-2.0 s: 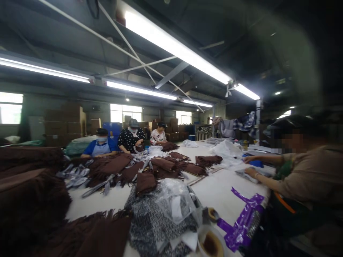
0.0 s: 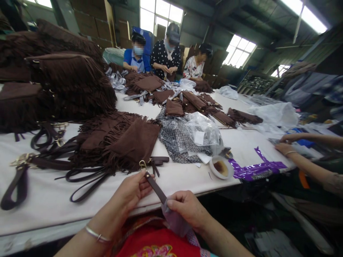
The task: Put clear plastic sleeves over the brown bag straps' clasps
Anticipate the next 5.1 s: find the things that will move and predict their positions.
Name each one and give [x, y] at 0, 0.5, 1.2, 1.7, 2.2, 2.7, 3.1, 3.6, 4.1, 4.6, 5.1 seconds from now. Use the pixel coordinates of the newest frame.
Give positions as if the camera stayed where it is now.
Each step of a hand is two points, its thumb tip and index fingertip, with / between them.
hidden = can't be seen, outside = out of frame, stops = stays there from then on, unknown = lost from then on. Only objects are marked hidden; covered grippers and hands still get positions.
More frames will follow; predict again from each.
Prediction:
brown wrist strap with gold clasp: [159, 192] [159, 197] [156, 200] [157, 202] [160, 204] [164, 204] [163, 206] [163, 207] [162, 208] [162, 221] [163, 206]
clear plastic sleeve: [176, 219] [169, 214] [159, 210] [159, 208] [162, 210] [167, 209] [166, 211] [166, 212] [165, 214] [166, 225] [166, 212]
left hand: [148, 172]/[150, 175] [151, 167]/[151, 169] [144, 168]/[143, 172] [147, 173]/[146, 179] [147, 178]/[148, 181] [149, 168]/[143, 171] [148, 168]/[147, 170] [148, 170]/[147, 171] [147, 169]/[144, 171] [139, 162]/[135, 163] [144, 165]/[144, 171]
right hand: [167, 203]/[166, 209] [160, 184]/[167, 195] [153, 173]/[151, 183] [149, 171]/[150, 174] [151, 178]/[150, 167] [150, 177]/[150, 168] [152, 176]/[150, 168] [153, 176]/[149, 169] [153, 176]/[147, 169] [150, 190]/[142, 185] [154, 177]/[152, 168]

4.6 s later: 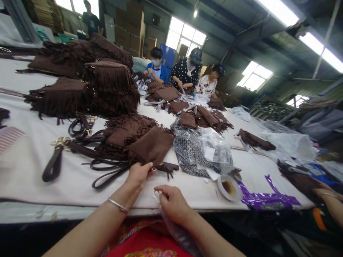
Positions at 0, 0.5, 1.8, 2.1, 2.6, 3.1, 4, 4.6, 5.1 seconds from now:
brown wrist strap with gold clasp: [171, 225] [174, 211] [183, 223] [181, 219] [172, 176] [170, 170] [168, 164] [180, 211] [176, 210]
clear plastic sleeve: [176, 230] [176, 216] [186, 231] [185, 229] hidden hidden hidden [183, 221] [177, 216]
left hand: [155, 164]/[152, 163] [161, 167]/[159, 173] [157, 180]/[156, 185] [168, 180]/[164, 187] [168, 169]/[161, 175] [168, 166]/[164, 169] [167, 162]/[165, 163] [164, 167]/[161, 172] [167, 169]/[159, 175]
right hand: [164, 192]/[156, 186] [169, 180]/[167, 171] [174, 186]/[171, 182] [173, 183]/[169, 178] [172, 178]/[169, 172] [172, 174]/[171, 163] [171, 170]/[171, 161] [168, 177]/[165, 174] [171, 177]/[165, 181]

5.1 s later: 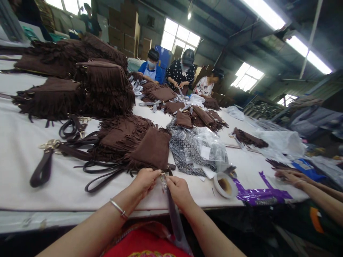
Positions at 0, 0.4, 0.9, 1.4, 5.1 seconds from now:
brown wrist strap with gold clasp: [173, 211] [172, 203] hidden hidden hidden
clear plastic sleeve: [174, 216] [173, 207] hidden hidden hidden
right hand: [167, 178]/[162, 181] [169, 169]/[165, 176] unknown

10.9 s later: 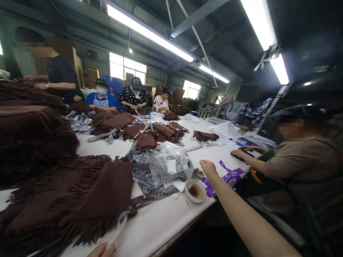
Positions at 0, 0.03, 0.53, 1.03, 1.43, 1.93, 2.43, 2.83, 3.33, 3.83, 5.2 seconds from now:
brown wrist strap with gold clasp: hidden hidden hidden [109, 245] [108, 252] outside outside outside outside outside outside
clear plastic sleeve: hidden hidden hidden [111, 238] [110, 244] outside outside outside outside outside outside

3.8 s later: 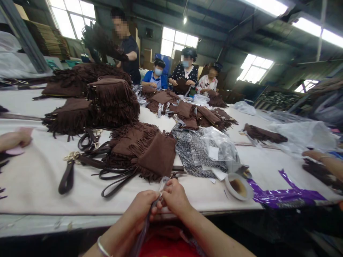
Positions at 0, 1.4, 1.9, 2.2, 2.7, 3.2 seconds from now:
brown wrist strap with gold clasp: [148, 218] [157, 201] [123, 203] [127, 201] stops
clear plastic sleeve: [147, 220] [156, 202] [122, 203] stops
left hand: [160, 193]/[160, 201] [160, 191]/[160, 195] [133, 202]/[138, 194] unknown
right hand: [165, 194]/[165, 187] [161, 180]/[156, 180] [168, 201]/[165, 197] unknown

